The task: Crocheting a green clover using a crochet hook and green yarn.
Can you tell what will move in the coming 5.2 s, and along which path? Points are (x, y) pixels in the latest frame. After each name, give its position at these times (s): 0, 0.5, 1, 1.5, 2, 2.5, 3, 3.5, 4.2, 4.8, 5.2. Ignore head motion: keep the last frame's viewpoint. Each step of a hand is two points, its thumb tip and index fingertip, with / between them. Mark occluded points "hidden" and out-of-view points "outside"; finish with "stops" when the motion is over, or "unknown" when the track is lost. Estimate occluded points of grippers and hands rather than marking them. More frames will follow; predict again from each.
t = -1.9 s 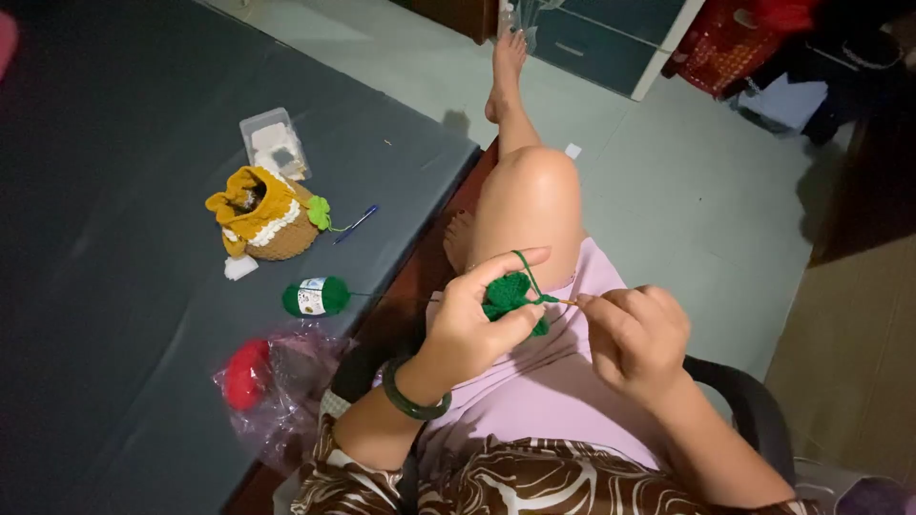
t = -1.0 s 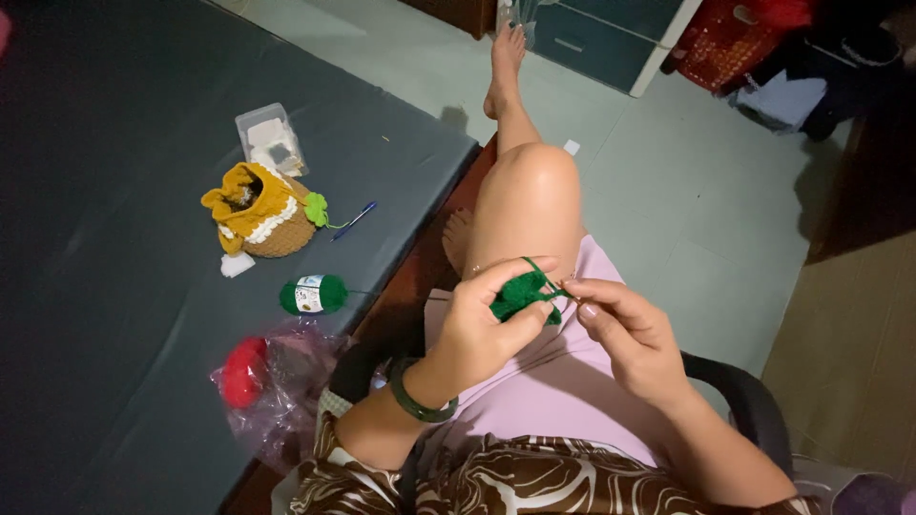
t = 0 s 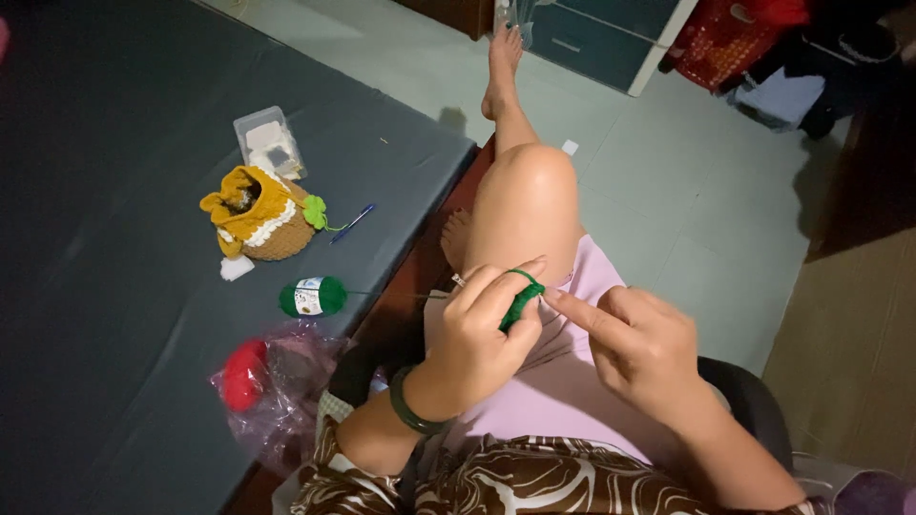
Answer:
green crocheted clover: (521, 303) (522, 303) (536, 296) (521, 299) (523, 301) (528, 299) (530, 301) (530, 311) (534, 311) (547, 328) (539, 313)
thin gold crochet hook: (548, 296) (549, 297) (564, 289) (568, 295) (570, 305) (566, 299) (560, 298) (561, 304) hidden hidden (569, 298)
left hand: (528, 292)/(543, 269) (532, 291)/(541, 268) (566, 294)/(563, 268) (541, 311)/(539, 251) (545, 306)/(555, 270) (545, 305)/(549, 271) (541, 305)/(549, 273) (550, 309)/(560, 282) (527, 301)/(560, 283) (507, 295)/(553, 287) (554, 316)/(548, 267)
right hand: (606, 318)/(557, 299) (602, 318)/(557, 294) (576, 306)/(566, 280) (610, 303)/(577, 295) (585, 317)/(568, 291) (589, 311)/(562, 286) (611, 320)/(567, 298) (615, 326)/(565, 307) (636, 320)/(567, 300) (603, 321)/(568, 300) (601, 318)/(578, 301)

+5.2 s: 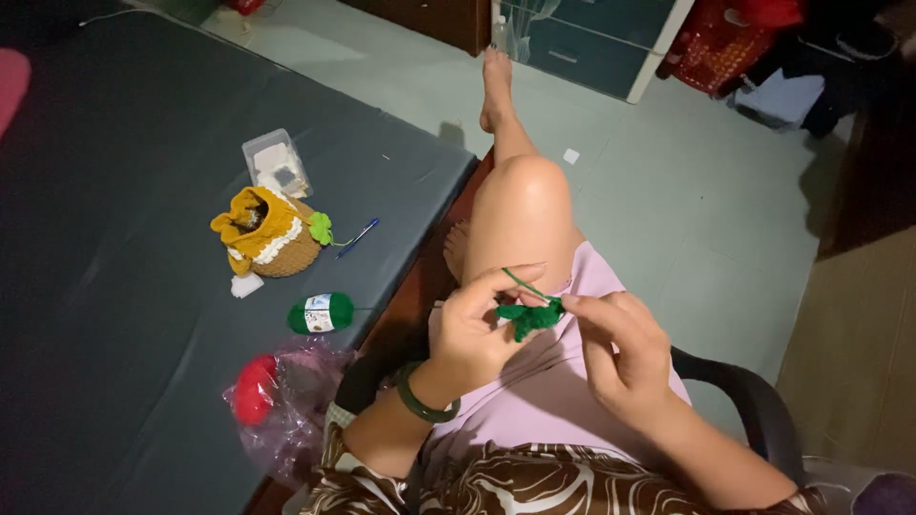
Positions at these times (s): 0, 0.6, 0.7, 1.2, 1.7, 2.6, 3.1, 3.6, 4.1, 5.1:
green crocheted clover: (531, 318) (527, 322) (524, 322) (527, 303) (540, 307) (543, 320) (537, 322) (538, 322) (559, 306) (540, 308)
thin gold crochet hook: (561, 302) (559, 331) (559, 331) (568, 312) (567, 304) hidden hidden hidden hidden (594, 306)
left hand: (546, 320)/(538, 272) (539, 332)/(547, 277) (539, 332)/(551, 280) (550, 313)/(546, 271) (557, 321)/(557, 283) (547, 316)/(537, 328) (539, 313)/(524, 328) (543, 315)/(524, 327) (534, 301)/(548, 300) (528, 307)/(542, 301)
right hand: (594, 321)/(570, 305) (617, 320)/(563, 316) (612, 323)/(563, 316) (587, 321)/(558, 297) (579, 318)/(562, 289) (585, 329)/(561, 314) (603, 325)/(561, 325) (613, 328)/(567, 323) (602, 313)/(565, 299) (615, 301)/(575, 302)

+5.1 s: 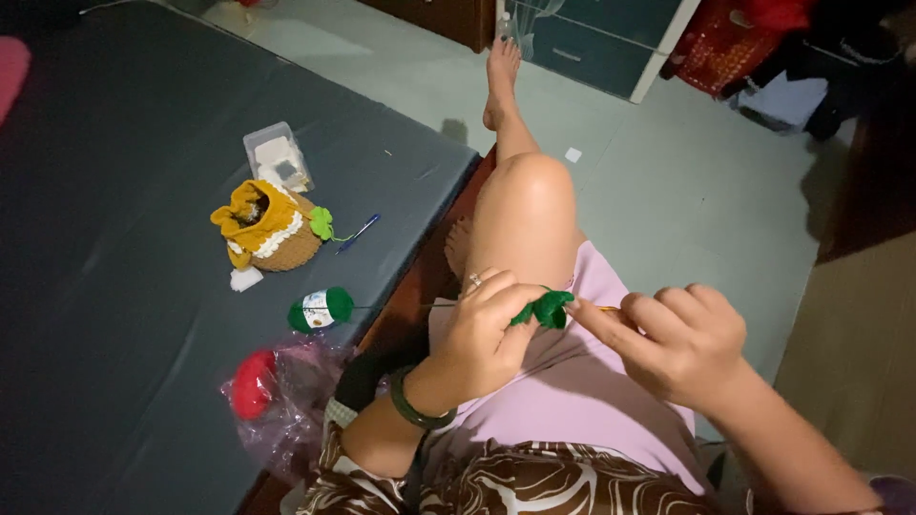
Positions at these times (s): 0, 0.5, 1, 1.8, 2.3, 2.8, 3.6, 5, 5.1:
green crocheted clover: (547, 309) (546, 301) (549, 308) (554, 326) (549, 336) (554, 307) (537, 324) stops
thin gold crochet hook: (601, 308) hidden hidden (571, 320) (557, 326) (567, 321) (581, 314) (565, 324) (565, 322)
green yarn skein with white label: (321, 309) (321, 309) (321, 309) (321, 309) (329, 319) (338, 320) stops
left hand: (534, 308)/(549, 302) (543, 300)/(546, 304) (546, 301)/(527, 326) (564, 345)/(551, 337) (567, 341)/(578, 283) (555, 307)/(576, 316) (554, 332)/(542, 244) (557, 335)/(569, 260) (555, 333)/(563, 261)
right hand: (623, 303)/(582, 303) (629, 306)/(576, 296) (627, 310)/(579, 308) (629, 333)/(579, 320) (614, 335)/(564, 321) (587, 314)/(567, 315) (598, 313)/(590, 312) (596, 332)/(560, 312) (601, 334)/(563, 315)

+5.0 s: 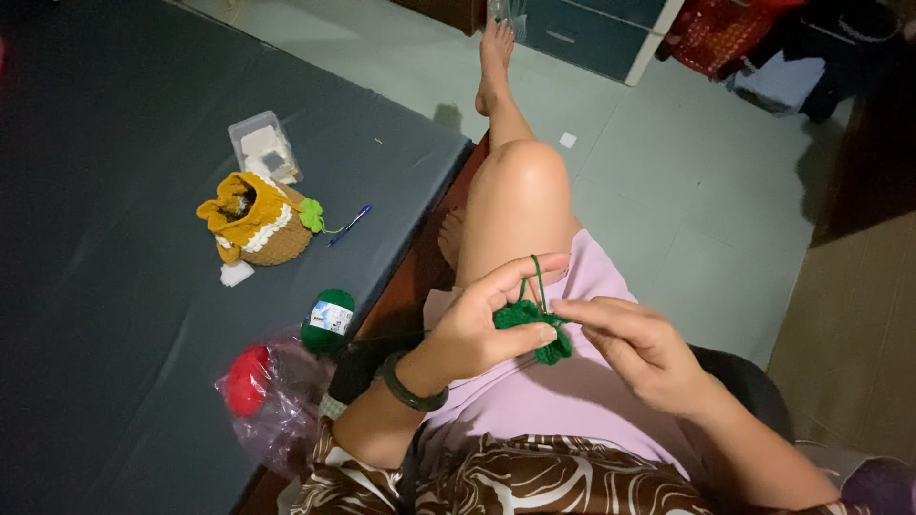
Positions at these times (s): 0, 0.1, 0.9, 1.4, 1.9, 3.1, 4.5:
green crocheted clover: (534, 328) (534, 325) (536, 307) (529, 323) (521, 317) (540, 325) (526, 324)
thin gold crochet hook: (558, 318) (559, 316) (568, 299) (576, 303) (578, 310) (572, 314) (580, 311)
left hand: (551, 330)/(562, 252) (548, 328)/(556, 253) (561, 301)/(564, 283) (544, 320)/(529, 237) (539, 314)/(540, 236) (556, 321)/(563, 260) (540, 317)/(551, 252)
right hand: (590, 325)/(554, 306) (595, 327)/(557, 309) (574, 313)/(564, 286) (608, 312)/(586, 299) (620, 314)/(592, 312) (586, 320)/(558, 300) (616, 312)/(594, 308)

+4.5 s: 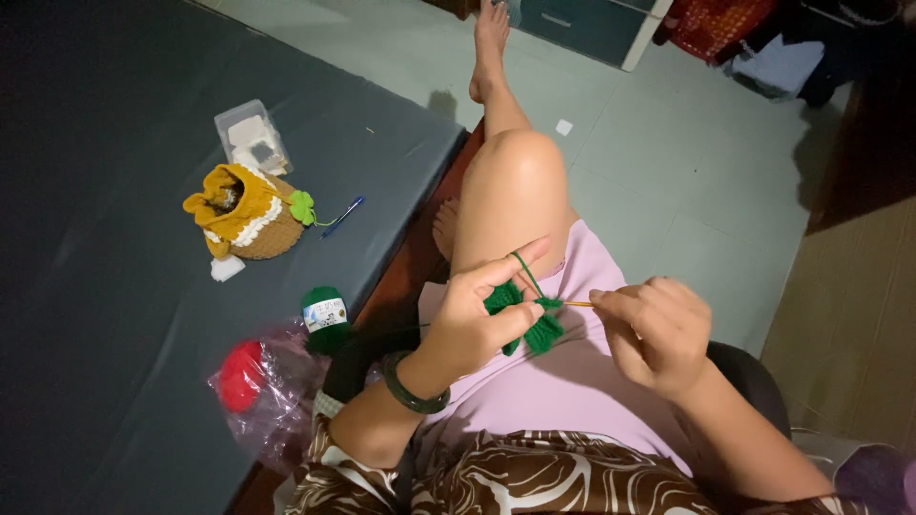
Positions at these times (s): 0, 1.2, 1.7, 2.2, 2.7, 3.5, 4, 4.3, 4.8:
thin gold crochet hook: (578, 303) (566, 292) (574, 293) (576, 300) (563, 303) (567, 288) (570, 297) stops
left hand: (537, 310)/(548, 243) (560, 295)/(558, 289) (539, 303)/(544, 242) (545, 304)/(559, 249) (552, 305)/(569, 258) (536, 298)/(538, 233) (538, 305)/(550, 255) (541, 306)/(553, 259) (543, 301)/(560, 264)
right hand: (615, 305)/(592, 300) (571, 301)/(566, 272) (617, 295)/(585, 286) (593, 307)/(578, 285) (584, 314)/(559, 292) (606, 291)/(578, 283) (610, 300)/(588, 299) (611, 299)/(583, 296) (583, 304)/(567, 294)

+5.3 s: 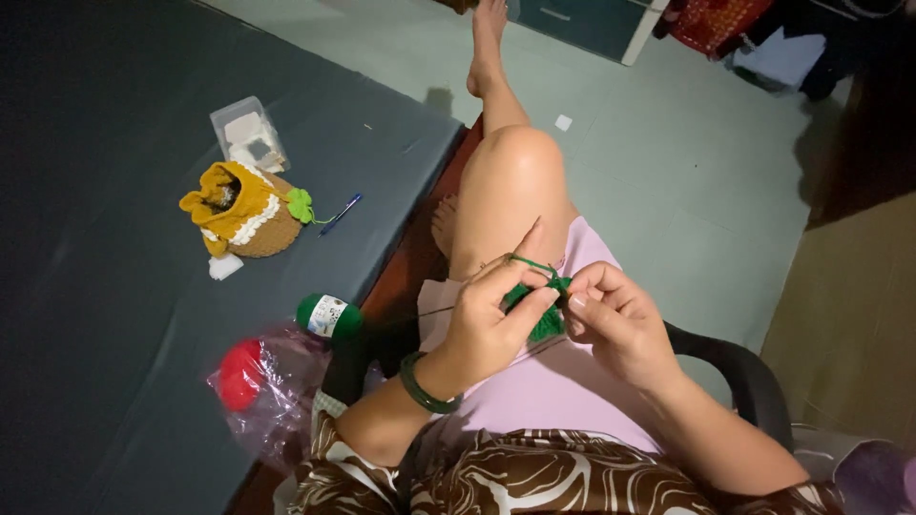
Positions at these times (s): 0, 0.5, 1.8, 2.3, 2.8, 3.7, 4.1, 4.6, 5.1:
green crocheted clover: (538, 310) (538, 311) (532, 313) (527, 310) (523, 325) (515, 335) (523, 328) (524, 332) (518, 338)
thin gold crochet hook: (567, 289) (560, 298) (558, 293) (554, 276) (568, 290) (571, 312) (573, 305) (574, 306) (576, 315)
left hand: (560, 289)/(556, 286) (546, 291)/(555, 276) (534, 295)/(516, 210) (561, 282)/(554, 276) (534, 306)/(524, 219) (531, 314)/(548, 239) (532, 312)/(549, 241) (533, 315)/(551, 246) (531, 312)/(561, 246)
right hand: (573, 300)/(569, 294) (567, 309)/(557, 280) (567, 308)/(547, 277) (562, 293)/(565, 273) (589, 294)/(579, 287) (595, 309)/(584, 310) (595, 308)/(586, 303) (600, 307)/(589, 305) (605, 311)/(588, 312)

